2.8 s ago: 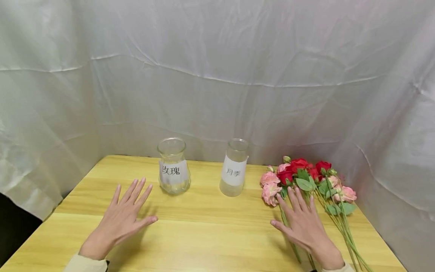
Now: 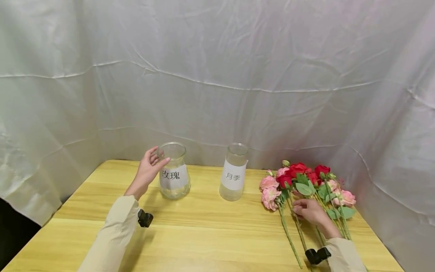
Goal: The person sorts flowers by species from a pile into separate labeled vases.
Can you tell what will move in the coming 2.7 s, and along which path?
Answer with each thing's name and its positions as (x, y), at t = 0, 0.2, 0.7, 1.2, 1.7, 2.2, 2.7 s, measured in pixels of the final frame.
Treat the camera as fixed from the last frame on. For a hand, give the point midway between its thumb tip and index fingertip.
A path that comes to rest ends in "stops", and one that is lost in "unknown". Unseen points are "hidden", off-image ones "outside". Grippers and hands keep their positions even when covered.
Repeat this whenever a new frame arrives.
small red rose: (284, 181) (284, 175) (291, 155) (297, 145) (290, 148) (288, 137) (281, 122)
right hand: (295, 206) (295, 203) (291, 184) (277, 170) (264, 167) (260, 151) (252, 135)

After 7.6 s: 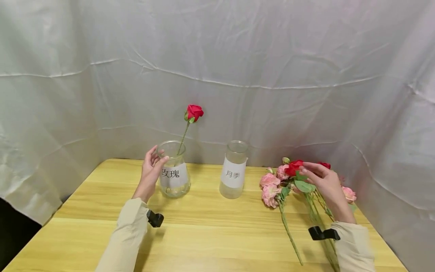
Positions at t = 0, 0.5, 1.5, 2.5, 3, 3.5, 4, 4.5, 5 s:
large red rose with leaves: (296, 167) (296, 167) (296, 167) (299, 165) (304, 158) (316, 152) (322, 151) (325, 152) (317, 144)

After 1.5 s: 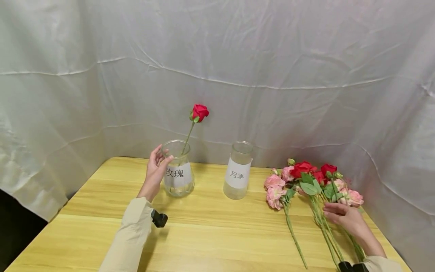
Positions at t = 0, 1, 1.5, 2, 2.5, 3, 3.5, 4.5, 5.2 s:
large red rose with leaves: (303, 169) (305, 167) (311, 160) (323, 154) (329, 153) (333, 154) (324, 146) (311, 111) (295, 102)
right hand: (325, 209) (327, 211) (325, 206) (322, 202) (315, 196) (308, 189) (295, 180) (275, 145) (252, 127)

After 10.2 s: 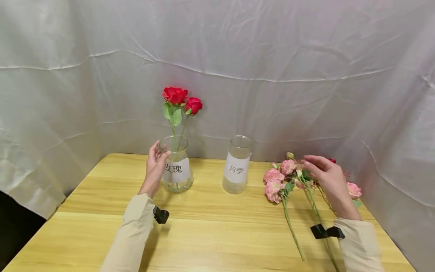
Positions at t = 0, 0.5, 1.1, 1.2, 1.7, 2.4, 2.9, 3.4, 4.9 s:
small red rose: (330, 161) (330, 161) (330, 161) (330, 161) (330, 161) (330, 165) (333, 159) (335, 140) (330, 127)
right hand: (303, 161) (331, 182) (342, 197) (342, 200) (343, 204) (339, 206) (335, 200) (320, 183) (281, 155)

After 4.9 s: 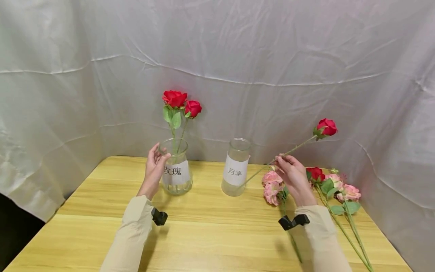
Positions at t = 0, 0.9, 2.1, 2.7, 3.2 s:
small red rose: (326, 128) (314, 103) (274, 93) (252, 87) (203, 67)
right hand: (279, 156) (261, 129) (221, 117) (207, 123) (190, 122)

